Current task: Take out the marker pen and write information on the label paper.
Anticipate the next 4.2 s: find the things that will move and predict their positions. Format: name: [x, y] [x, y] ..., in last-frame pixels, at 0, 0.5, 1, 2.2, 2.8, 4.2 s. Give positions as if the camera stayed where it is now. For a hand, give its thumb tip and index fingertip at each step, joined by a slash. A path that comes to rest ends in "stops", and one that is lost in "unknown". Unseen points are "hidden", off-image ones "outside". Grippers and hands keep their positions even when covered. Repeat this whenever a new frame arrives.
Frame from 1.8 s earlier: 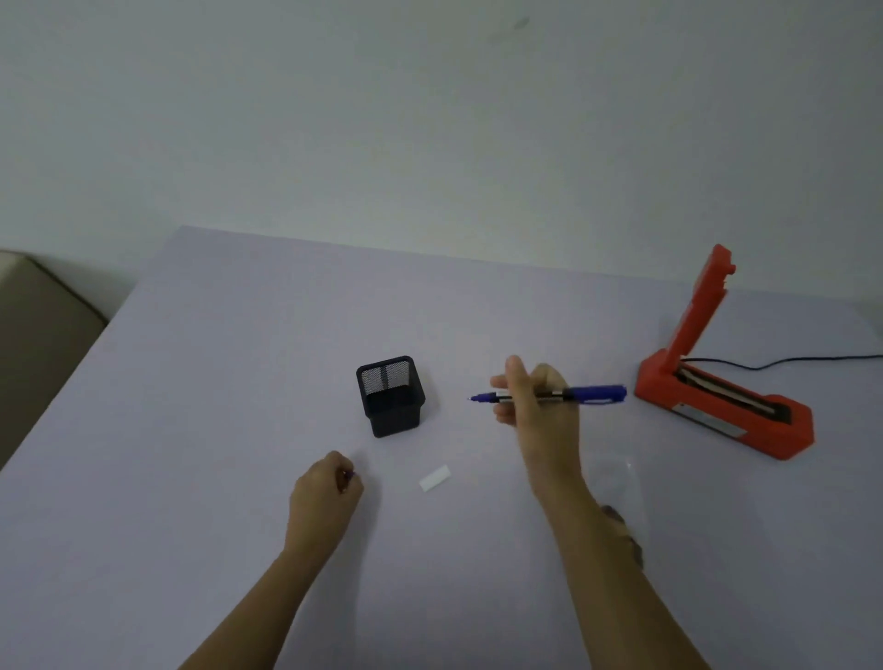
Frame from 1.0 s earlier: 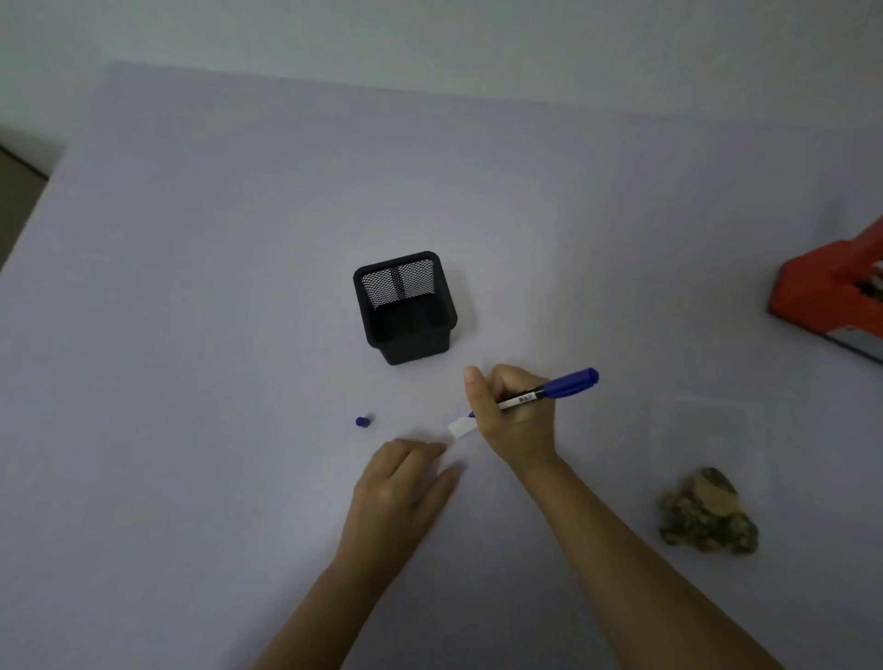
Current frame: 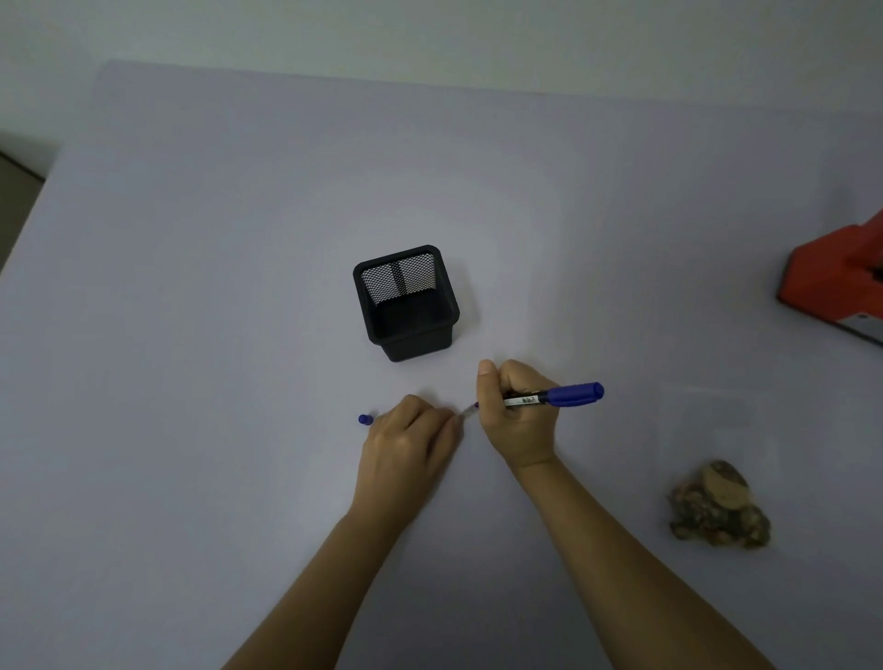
blue marker pen: [534, 399] [513, 393] stops
left hand: [452, 420]/[447, 414] [445, 437]/[439, 417] stops
right hand: [486, 363]/[498, 405] [470, 366]/[486, 399] stops

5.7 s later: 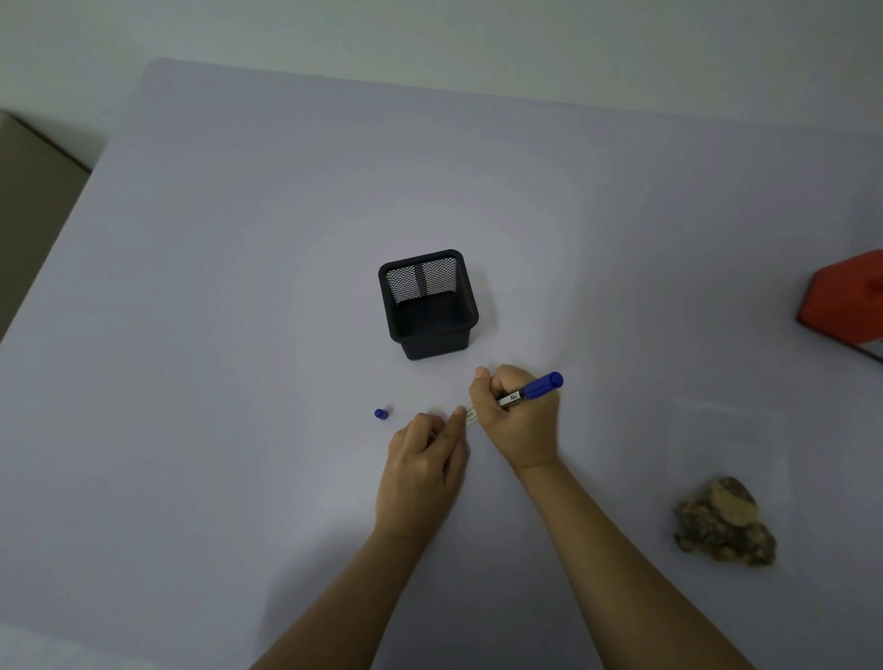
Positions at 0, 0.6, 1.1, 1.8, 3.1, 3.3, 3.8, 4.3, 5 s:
blue marker pen: [520, 395] [521, 396] [522, 396] [520, 395] [521, 392] [521, 392] [526, 390] [590, 373] [585, 368]
small blue pen cap: [381, 413] [381, 413] [381, 413] [381, 413] [381, 413] [381, 413] [381, 413] [381, 413] [429, 394]
left hand: [458, 432]/[456, 411] [458, 432]/[455, 410] [458, 433]/[455, 410] [459, 431]/[456, 411] [460, 432]/[455, 411] [459, 432]/[455, 411] [459, 432]/[455, 411] [456, 428]/[453, 401] [398, 417]/[405, 403]
right hand: [482, 369]/[497, 405] [485, 369]/[496, 406] [487, 369]/[498, 404] [487, 369]/[498, 404] [494, 366]/[503, 401] [496, 365]/[505, 402] [499, 362]/[507, 399] [538, 343]/[538, 378] [582, 338]/[554, 358]

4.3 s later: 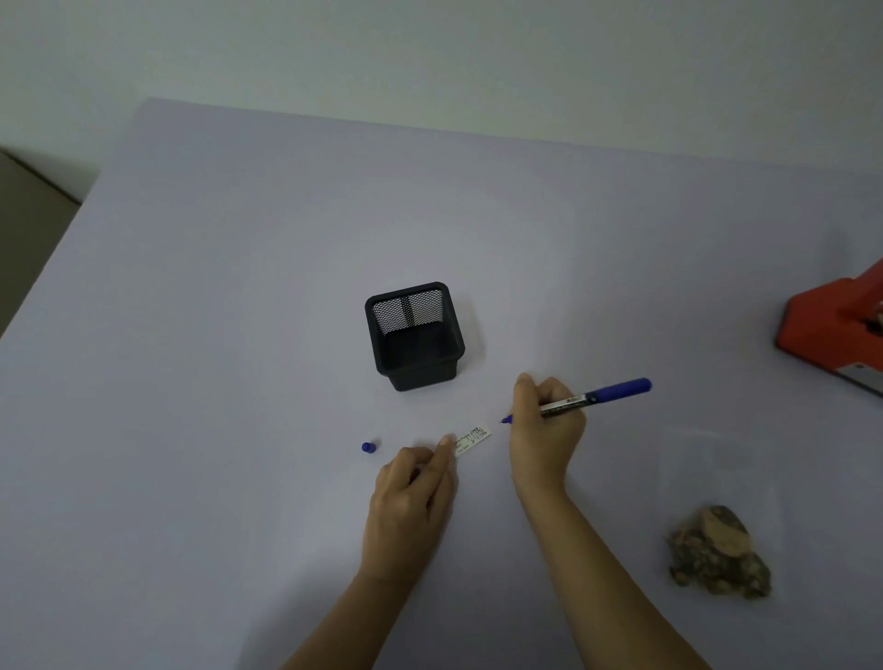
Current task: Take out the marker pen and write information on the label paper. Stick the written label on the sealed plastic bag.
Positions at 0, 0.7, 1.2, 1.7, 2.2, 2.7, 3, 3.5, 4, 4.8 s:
blue marker pen: [577, 402] [570, 398] [563, 389] [545, 402] [537, 409] [487, 300] [424, 321] stops
small blue pen cap: [368, 446] [416, 427] [456, 411] [468, 419] [464, 434] [407, 339] hidden hidden hidden hidden
left hand: [444, 461]/[441, 433] [385, 451]/[392, 436] [438, 408]/[453, 401] [456, 411]/[470, 411] [449, 419]/[467, 426] [351, 327]/[340, 292] [361, 332]/[374, 314] [343, 337]/[330, 304] [459, 453]/[448, 429] [441, 440]/[440, 420]
right hand: [524, 374]/[525, 409] [565, 369]/[539, 390] [551, 366]/[533, 375] [532, 384]/[529, 390] [518, 393]/[525, 386] [529, 249]/[515, 230] [422, 277]/[419, 265] [475, 309]/[494, 265] [479, 438]/[474, 410] [475, 437]/[469, 423]

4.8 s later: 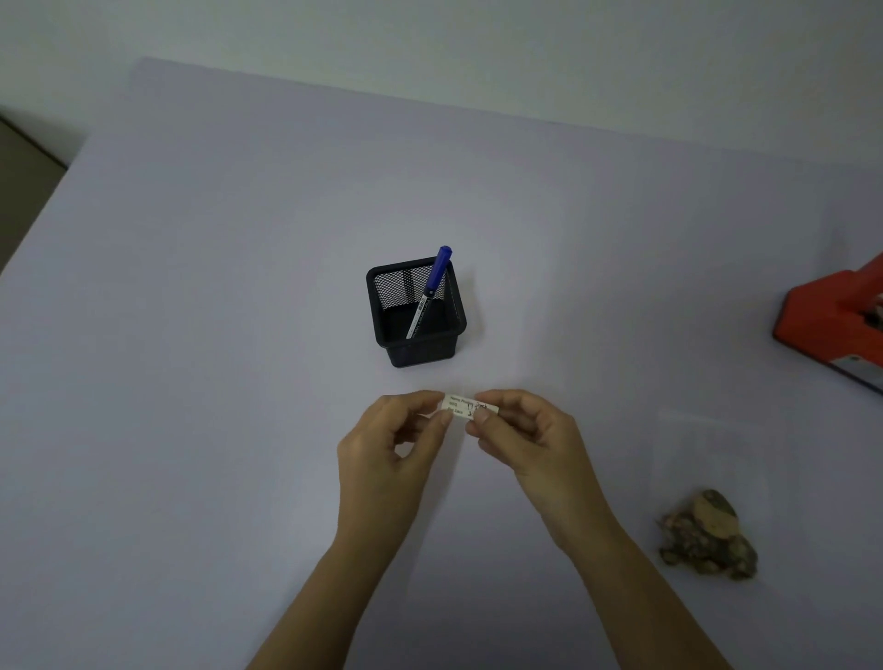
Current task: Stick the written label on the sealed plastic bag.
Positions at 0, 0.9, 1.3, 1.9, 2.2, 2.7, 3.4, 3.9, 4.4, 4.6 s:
small white label: [469, 407] [476, 412] [473, 412] [445, 399] [453, 401] [448, 418] [446, 432] [737, 468] [726, 469] [724, 465]
clear plastic bag of nuts: [709, 501] [709, 501] [709, 501] [709, 501] [709, 501] [709, 501] [709, 501] [704, 506] [684, 501] [684, 501]
left hand: [442, 414]/[443, 394] [455, 414]/[453, 387] [448, 408]/[443, 392] [432, 399]/[435, 393] [438, 402]/[442, 399] [439, 410]/[441, 418] [422, 427]/[433, 434] [693, 451]/[701, 457] stops
right hand: [477, 413]/[471, 399] [471, 412]/[464, 395] [466, 412]/[457, 397] [471, 395]/[440, 395] [453, 415]/[447, 388] [453, 421]/[460, 419] [484, 415]/[488, 396] [782, 464]/[795, 447] [757, 468]/[777, 449] [762, 470]/[771, 453]

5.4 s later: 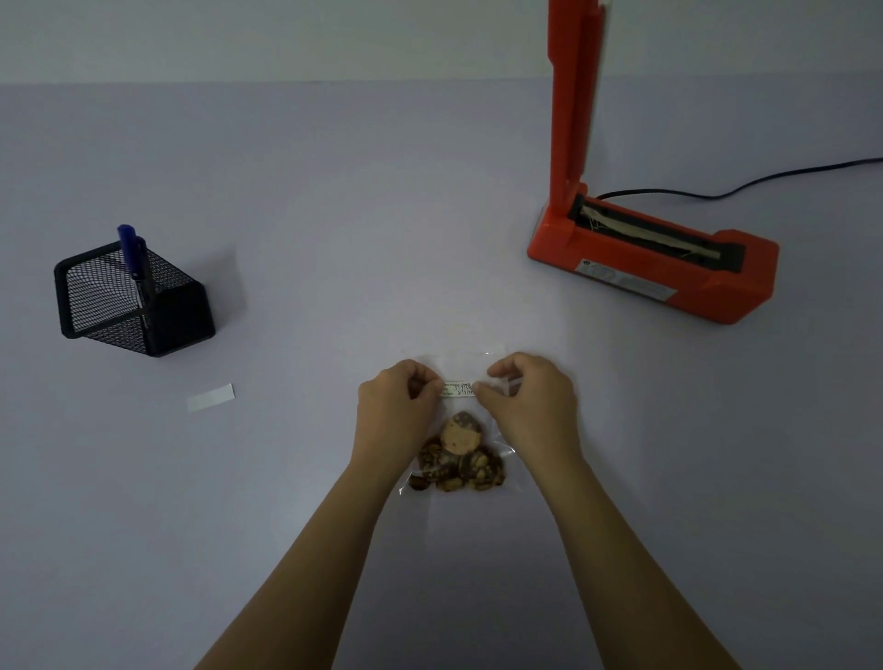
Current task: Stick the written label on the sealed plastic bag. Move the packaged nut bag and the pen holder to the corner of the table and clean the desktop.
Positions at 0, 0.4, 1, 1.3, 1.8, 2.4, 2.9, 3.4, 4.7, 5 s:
small white label: [458, 390] [460, 391] [455, 388] [455, 388] [453, 387] [453, 387] [453, 387] [453, 387] [366, 102] [375, 109]
clear plastic bag of nuts: [459, 428] [459, 428] [459, 428] [459, 428] [459, 428] [459, 428] [459, 428] [459, 428] [375, 151] [380, 145]
left hand: [434, 377]/[437, 384] [447, 378]/[433, 380] [439, 374]/[419, 381] [431, 375]/[418, 379] [409, 406]/[425, 376] [408, 438]/[427, 399] [404, 420]/[427, 377] [398, 423]/[417, 365] [330, 163]/[302, 142] [342, 152]/[332, 140]
right hand: [477, 382]/[488, 372] [478, 375]/[477, 376] [460, 377]/[480, 378] [468, 376]/[486, 371] [480, 409]/[481, 378] [459, 419]/[474, 379] [454, 419]/[478, 374] [462, 406]/[488, 358] [371, 182]/[413, 134] [378, 170]/[418, 135]

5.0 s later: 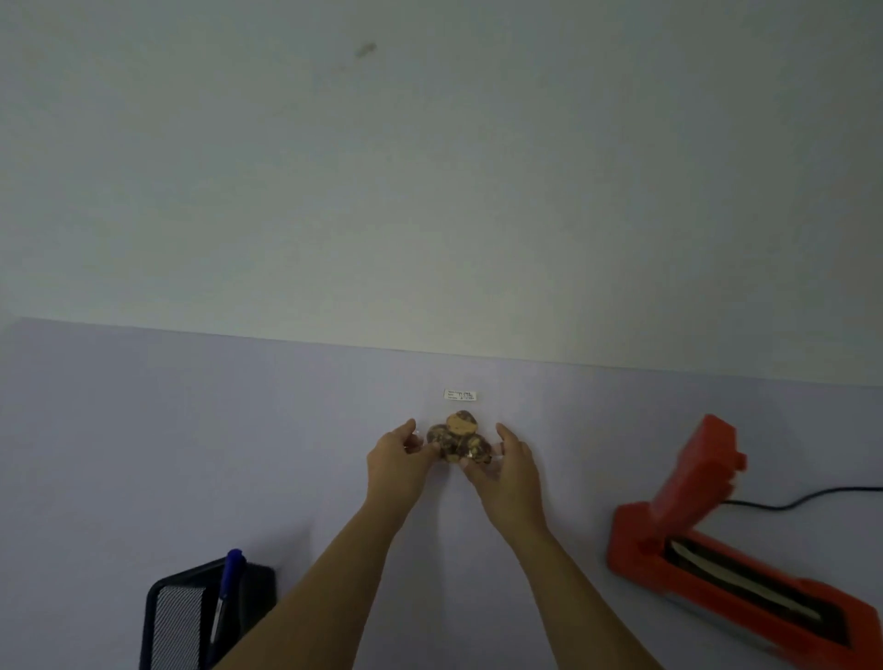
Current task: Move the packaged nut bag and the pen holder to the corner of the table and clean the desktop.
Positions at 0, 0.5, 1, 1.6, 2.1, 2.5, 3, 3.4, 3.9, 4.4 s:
blue marker pen: [221, 608] [221, 608] [297, 487] [366, 376] [408, 335] [398, 344] stops
clear plastic bag of nuts: [461, 423] [468, 406] stops
black mesh pen holder: [204, 615] [204, 615] [204, 615] [360, 393] [401, 350] stops
left hand: [434, 446]/[421, 423] [447, 426]/[424, 403] [289, 556]/[227, 497] [389, 401]/[340, 346] [435, 342]/[380, 308] [357, 460]/[345, 428] outside/[303, 668] outside outside outside
right hand: [464, 461]/[498, 423] [468, 440]/[505, 407] [425, 519]/[442, 487] [421, 522]/[442, 475] [423, 521]/[444, 476] [428, 524]/[447, 480] outside/[419, 611] outside/[418, 609] outside/[414, 606] outside

